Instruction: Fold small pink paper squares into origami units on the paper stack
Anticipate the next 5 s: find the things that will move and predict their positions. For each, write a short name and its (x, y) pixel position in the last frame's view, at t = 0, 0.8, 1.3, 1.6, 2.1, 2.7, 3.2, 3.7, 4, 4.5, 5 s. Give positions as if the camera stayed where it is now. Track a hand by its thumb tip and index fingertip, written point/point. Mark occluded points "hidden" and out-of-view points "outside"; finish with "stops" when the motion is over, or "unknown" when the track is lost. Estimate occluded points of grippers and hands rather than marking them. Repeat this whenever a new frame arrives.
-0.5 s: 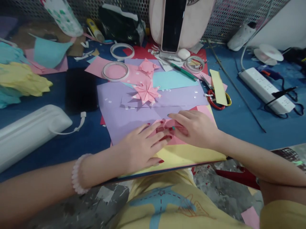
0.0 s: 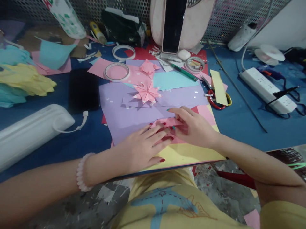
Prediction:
pink folded paper origami unit: (168, 125) (170, 124) (169, 127) (169, 127) (174, 123) (174, 126) (175, 129) (176, 134) (178, 136) (176, 134) (175, 137)
right hand: (176, 126)/(166, 113) (181, 119)/(171, 119) (179, 121)/(171, 123) (180, 122)/(170, 122) (181, 122)/(170, 118) (184, 117)/(175, 116) (181, 118)/(175, 124) (177, 119)/(170, 125) (179, 120)/(170, 126) (179, 121)/(169, 123) (176, 124)/(169, 128)

